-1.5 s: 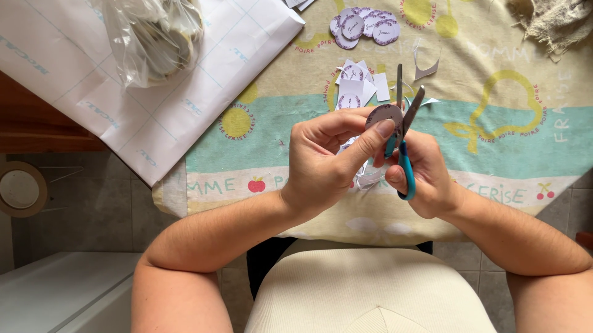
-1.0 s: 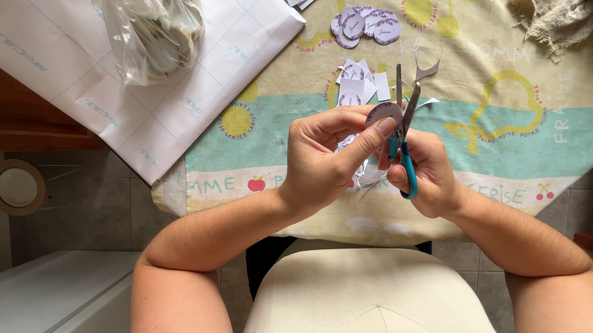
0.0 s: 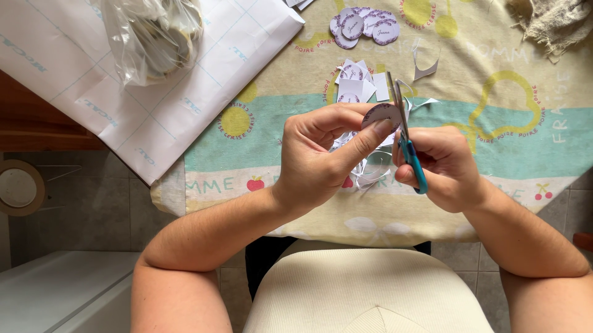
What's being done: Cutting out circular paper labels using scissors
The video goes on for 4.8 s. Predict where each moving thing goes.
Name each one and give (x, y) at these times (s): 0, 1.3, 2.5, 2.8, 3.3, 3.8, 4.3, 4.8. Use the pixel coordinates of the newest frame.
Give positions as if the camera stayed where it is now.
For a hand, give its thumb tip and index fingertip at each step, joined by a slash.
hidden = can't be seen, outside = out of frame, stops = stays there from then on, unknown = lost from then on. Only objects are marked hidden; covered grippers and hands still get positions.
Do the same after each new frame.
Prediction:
teal-handled scissors: (406, 139) (410, 143) (404, 152) (403, 152) (405, 152) (409, 158) (436, 149) (449, 97)
white paper label with purple wreath: (382, 118) (389, 127) (380, 136) (378, 138) (376, 140) (375, 148) (381, 143) (402, 135)
left hand: (385, 130)/(381, 134) (391, 138)/(384, 145) (389, 145)/(374, 149) (391, 146)/(376, 150) (390, 149)/(370, 155) (391, 157)/(361, 163) (390, 150)/(377, 154) (408, 144)/(388, 145)
right hand: (397, 172)/(409, 173) (409, 177)/(401, 170) (406, 188)/(403, 178) (407, 190)/(408, 179) (409, 193)/(420, 183) (416, 199)/(435, 181) (460, 183)/(457, 197) (413, 135)/(409, 140)

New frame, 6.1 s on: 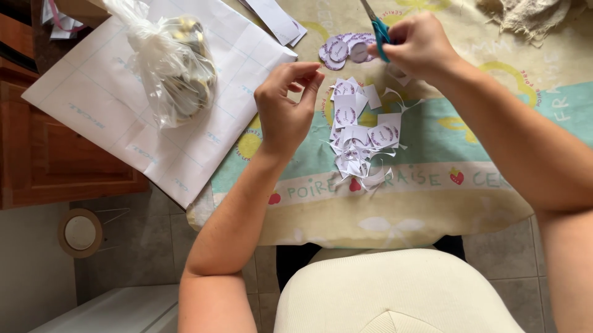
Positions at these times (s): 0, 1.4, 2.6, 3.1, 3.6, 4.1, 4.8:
teal-handled scissors: (376, 22) (404, 90) (378, 139) (379, 140) (383, 142) stops
white paper label with purple wreath: (345, 112) (356, 103) (348, 119) (347, 121) (349, 123) stops
left hand: (321, 73)/(320, 69) (361, 116)/(355, 116) (355, 130)/(356, 129) (359, 131)/(359, 133) (358, 135)/(361, 140) (359, 137)/(362, 134) (357, 140)/(360, 137)
right hand: (364, 49)/(374, 53) (382, 120)/(385, 125) (372, 167)/(375, 177) (373, 170)/(373, 174) (384, 170)/(378, 170) (385, 173)/(383, 172) (388, 177)/(393, 175)

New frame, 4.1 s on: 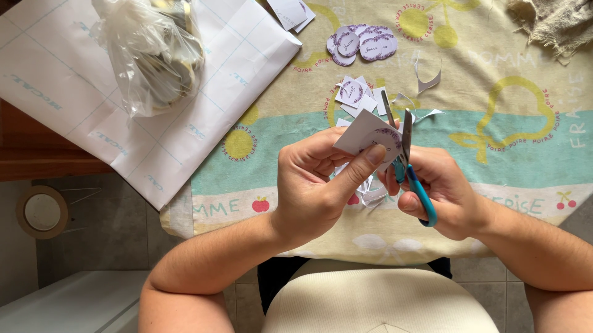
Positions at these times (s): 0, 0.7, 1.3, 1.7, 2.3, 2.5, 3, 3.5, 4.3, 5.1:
teal-handled scissors: (404, 161) (405, 163) (407, 165) (402, 168) (403, 169) (403, 170) (400, 172) (403, 173) (408, 176) (417, 179)
white paper label with purple wreath: (372, 140) (372, 142) (374, 139) (372, 144) (371, 145) (372, 147) (373, 150) (376, 153) (378, 156) (384, 164)
left hand: (382, 156)/(385, 152) (378, 159)/(381, 155) (378, 162)/(376, 159) (378, 156)/(377, 171) (377, 161)/(375, 171) (376, 162)/(375, 167) (370, 159)/(368, 170) (377, 161)/(374, 183) (376, 163)/(375, 177) (385, 170)/(380, 187)
right hand: (406, 200)/(396, 193) (409, 206)/(408, 197) (411, 205)/(409, 199) (403, 207)/(390, 195) (407, 210)/(400, 199) (408, 214)/(408, 201) (397, 214)/(390, 209) (406, 212)/(397, 201) (413, 219)/(408, 203) (424, 224)/(425, 203)

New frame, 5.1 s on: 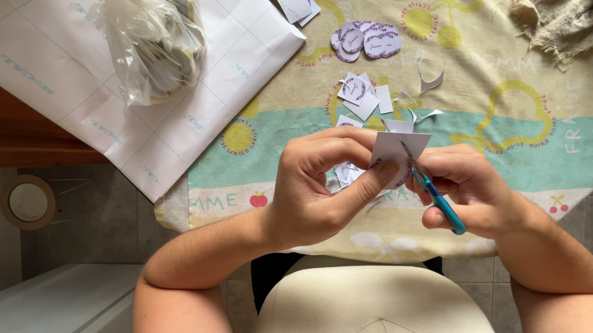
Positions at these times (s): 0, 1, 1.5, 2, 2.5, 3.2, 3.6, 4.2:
teal-handled scissors: (422, 178) (405, 167) (406, 169) (411, 171) (407, 175) (408, 172) (410, 173) (413, 174)
white paper label with purple wreath: (395, 161) (391, 149) (390, 149) (391, 152) (388, 159) stops
left hand: (395, 167)/(390, 184) (382, 155)/(379, 180) (383, 156)/(375, 178) (385, 159)/(375, 174) (395, 169)/(386, 168) (389, 159)/(386, 178) (391, 161)/(388, 178) (392, 163)/(381, 177)
right hand: (428, 222)/(428, 202) (407, 209)/(385, 194) (409, 210)/(400, 199) (415, 213)/(410, 201) (408, 219)/(392, 208) (411, 214)/(401, 200) (412, 216)/(409, 202) (418, 218)/(414, 203)

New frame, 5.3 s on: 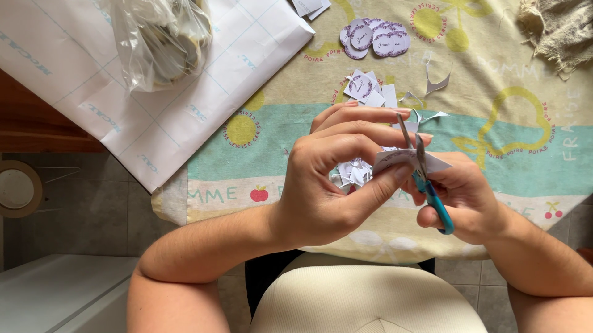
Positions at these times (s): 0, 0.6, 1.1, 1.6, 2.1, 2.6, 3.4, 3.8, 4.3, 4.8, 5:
teal-handled scissors: (421, 174) (426, 178) (430, 175) (410, 167) (410, 168) (413, 169) (421, 177) (412, 175) (418, 173) (426, 179) (426, 181)
white paper label with purple wreath: (399, 162) (402, 168) (403, 162) (394, 151) (393, 152) (395, 152) (397, 157) (395, 153) (400, 158) (405, 167) (408, 168)
left hand: (409, 164)/(392, 182) (418, 178)/(387, 189) (419, 176)/(404, 181) (399, 151)/(392, 176) (397, 153)/(389, 175) (399, 151)/(392, 179) (404, 163)/(392, 177) (394, 154)/(388, 174) (401, 159)/(384, 181) (409, 167)/(392, 187) (413, 168)/(396, 188)
right hand: (426, 222)/(423, 204) (434, 225)/(420, 199) (436, 221)/(416, 195) (407, 208)/(404, 199) (406, 206)/(383, 186) (414, 210)/(405, 199) (426, 221)/(425, 204) (413, 219)/(404, 208) (418, 216)/(408, 204) (427, 224)/(405, 195) (431, 226)/(408, 199)

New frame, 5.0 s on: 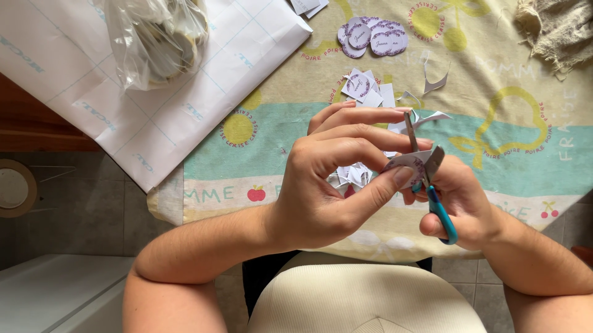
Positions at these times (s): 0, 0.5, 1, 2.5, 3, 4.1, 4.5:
teal-handled scissors: (425, 180) (426, 180) (416, 170) (425, 178) (410, 174) (420, 185) (416, 182)
white paper label with purple wreath: (408, 168) (405, 167) (399, 158) (400, 167) (389, 161) (392, 174) (389, 164)
left hand: (412, 168)/(395, 188) (410, 170)/(399, 183) (404, 160)/(393, 185) (410, 171)/(397, 184) (400, 159)/(392, 177) (408, 174)/(389, 193) (404, 164)/(396, 179)
right hand: (430, 226)/(407, 199) (431, 227)/(419, 205) (419, 218)/(387, 189) (431, 226)/(420, 208) (416, 219)/(395, 196) (428, 232)/(410, 206) (421, 228)/(412, 214)

